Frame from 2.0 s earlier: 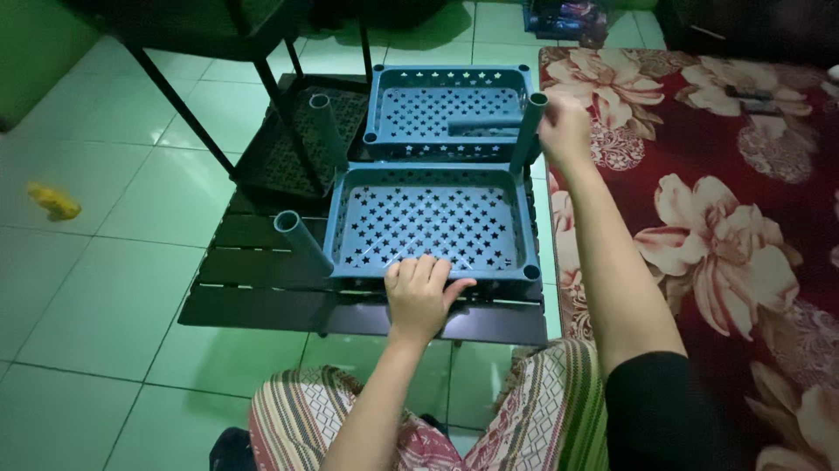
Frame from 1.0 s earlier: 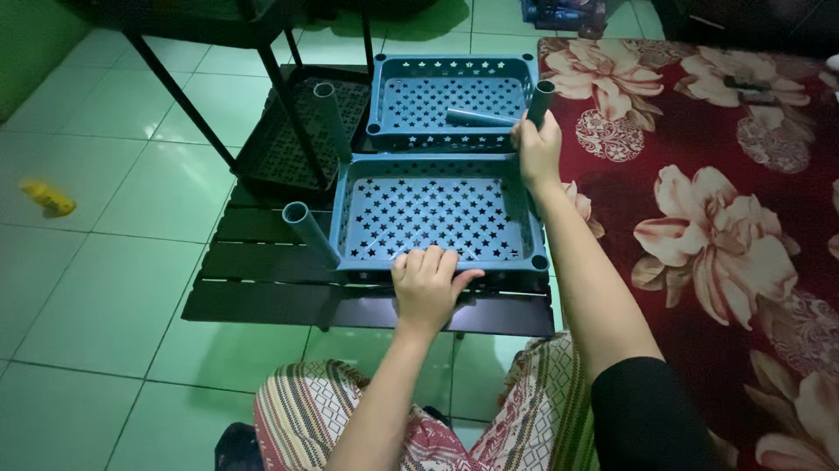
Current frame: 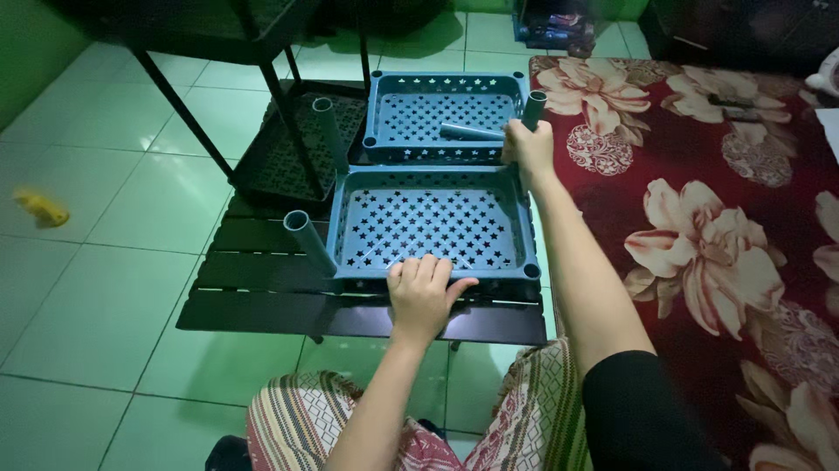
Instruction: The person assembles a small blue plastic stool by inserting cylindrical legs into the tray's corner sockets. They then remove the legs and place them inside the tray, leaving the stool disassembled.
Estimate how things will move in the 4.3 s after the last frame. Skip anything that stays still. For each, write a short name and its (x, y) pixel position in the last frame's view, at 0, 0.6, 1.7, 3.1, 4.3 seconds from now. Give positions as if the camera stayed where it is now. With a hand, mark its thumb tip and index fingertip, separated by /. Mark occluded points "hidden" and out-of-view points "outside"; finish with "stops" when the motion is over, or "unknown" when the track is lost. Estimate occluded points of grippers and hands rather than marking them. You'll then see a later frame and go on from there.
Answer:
long blue plastic tube: (528, 128) (530, 127) (534, 128) (530, 136) (482, 133)
right hand: (510, 122)/(511, 136) (509, 142)/(528, 135) (521, 100)/(525, 111) (545, 121)/(543, 91) (502, 122)/(509, 105)

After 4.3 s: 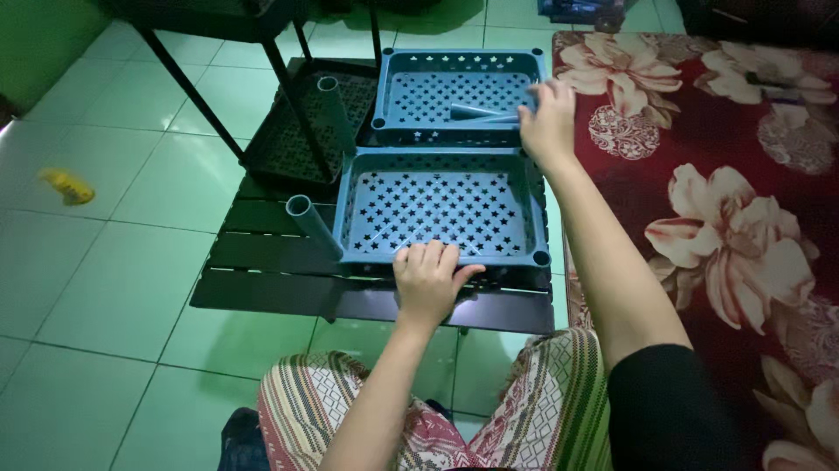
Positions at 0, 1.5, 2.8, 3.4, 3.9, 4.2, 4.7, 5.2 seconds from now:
long blue plastic tube: (316, 228) (315, 211) (314, 215) (317, 215) (317, 217) (311, 215) (326, 211) (308, 192)
left hand: (484, 266)/(452, 261) (333, 205)/(322, 205) (336, 201)/(331, 230) (333, 185)/(328, 203) (347, 210)/(329, 215) (326, 198)/(330, 218) (340, 217)/(327, 214) (326, 214)/(314, 194)
right hand: (520, 107)/(527, 89) (438, 220)/(447, 215) (438, 221)/(449, 217) (437, 222)/(449, 217) (440, 221)/(451, 217) (440, 226)/(451, 220) (440, 225)/(451, 220) (447, 224)/(457, 219)

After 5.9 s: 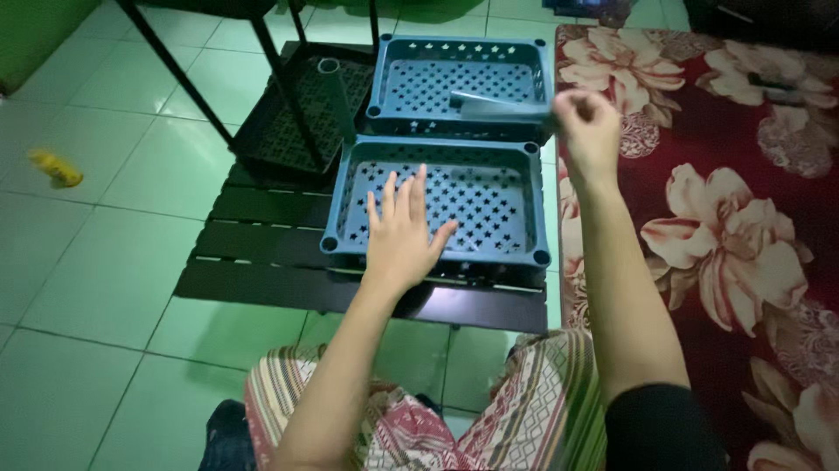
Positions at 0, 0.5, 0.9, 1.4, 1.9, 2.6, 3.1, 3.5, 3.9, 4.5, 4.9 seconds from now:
long blue plastic tube: (509, 111) (492, 107) (471, 113) stops
long blue plastic tube: (337, 101) (337, 101) (337, 101) (337, 101) (336, 99) (347, 96) (340, 87) (458, 3) (517, 94) (491, 93) (491, 93)
left hand: (456, 223)/(421, 166) (453, 229)/(427, 179) (410, 231)/(401, 204) (382, 232)/(370, 213) (385, 230)/(367, 219) (379, 235)/(371, 218) (379, 236)/(372, 219) (378, 238)/(372, 222) (374, 235)/(369, 218) (332, 262)/(323, 224) (336, 258)/(311, 214)
right hand: (554, 102)/(553, 102) (526, 82)/(530, 76) (444, 237)/(450, 231) (332, 102)/(361, 68) (320, 70)/(346, 65) (332, 86)/(355, 55) (348, 81)/(332, 59) (496, 17)/(521, 1) (519, 91)/(532, 61) (553, 264)/(545, 242) (558, 278)/(549, 236)

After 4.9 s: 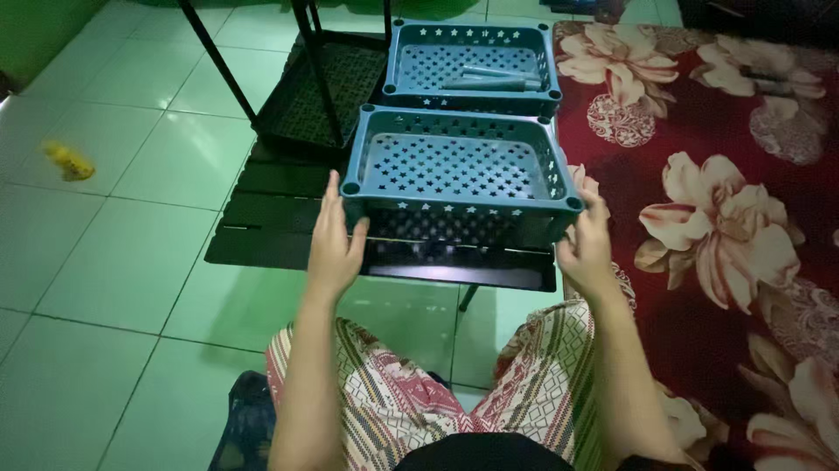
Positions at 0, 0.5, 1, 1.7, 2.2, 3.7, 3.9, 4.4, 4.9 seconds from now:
blue perforated plastic tray: (459, 170) (452, 196) (451, 211) (443, 191) stops
short blue plastic foot: hidden (543, 287) (545, 267) (539, 247) (542, 248) (539, 155) (525, 152) (529, 157) (509, 135)
left hand: (362, 218)/(340, 176) (390, 198)/(359, 148) (419, 191)/(379, 166) (491, 259)/(450, 204) (490, 257)/(450, 205) (479, 252)/(441, 202) (478, 251)/(438, 200) (479, 253)/(439, 203) (485, 257)/(450, 203)
right hand: (566, 235)/(559, 194) (558, 174)/(569, 155) (525, 176)/(539, 174) (530, 233)/(543, 243) (534, 233)/(547, 252) (538, 162)/(551, 158) (520, 161)/(534, 154) (533, 175)/(549, 145) (522, 139)/(525, 120)

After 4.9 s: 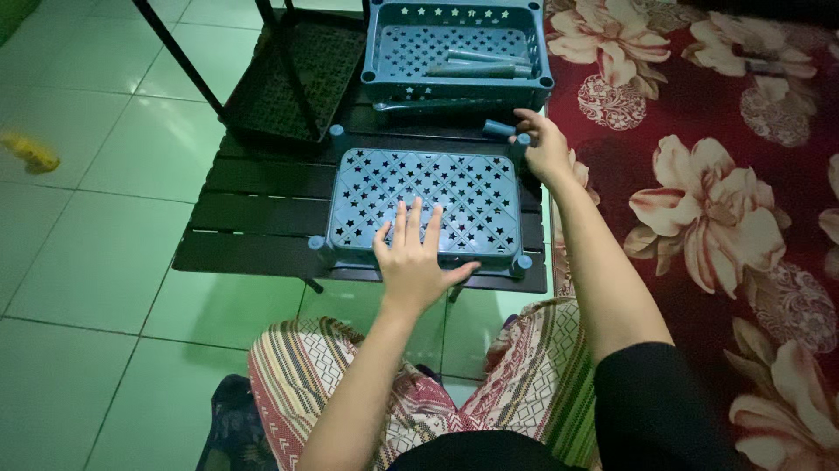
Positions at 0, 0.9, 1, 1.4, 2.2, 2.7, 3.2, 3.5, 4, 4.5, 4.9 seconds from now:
short blue plastic foot: (498, 130) (496, 148) stops
right hand: (512, 135)/(515, 114) (514, 134)/(525, 146) (515, 136)/(526, 147) (511, 136)/(529, 150) (512, 141)/(522, 151) (506, 151)/(524, 153) (502, 139)/(528, 151) (503, 146)/(529, 151) (504, 151)/(530, 147) (529, 158)/(534, 152) (525, 156)/(529, 152)

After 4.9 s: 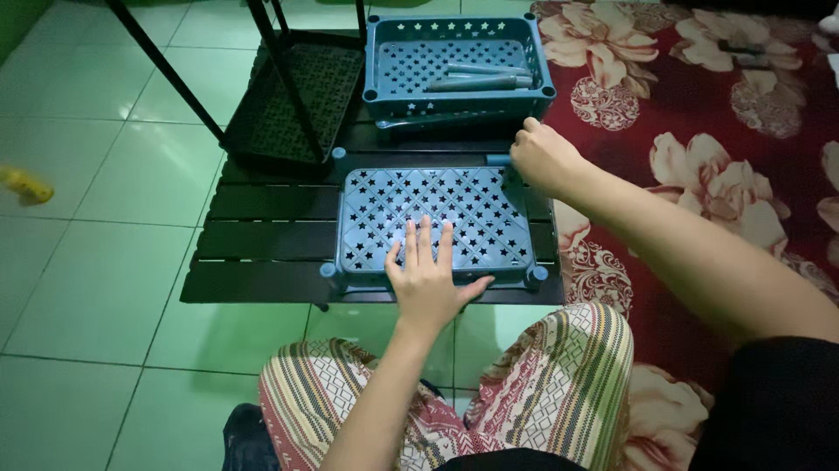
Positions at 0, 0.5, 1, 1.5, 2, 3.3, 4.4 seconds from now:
right hand: (524, 166)/(528, 161) (530, 170)/(520, 160) (518, 160)/(527, 155) (524, 166)/(521, 155) (526, 167)/(517, 152) (507, 167)/(528, 159) (504, 157)/(531, 155)

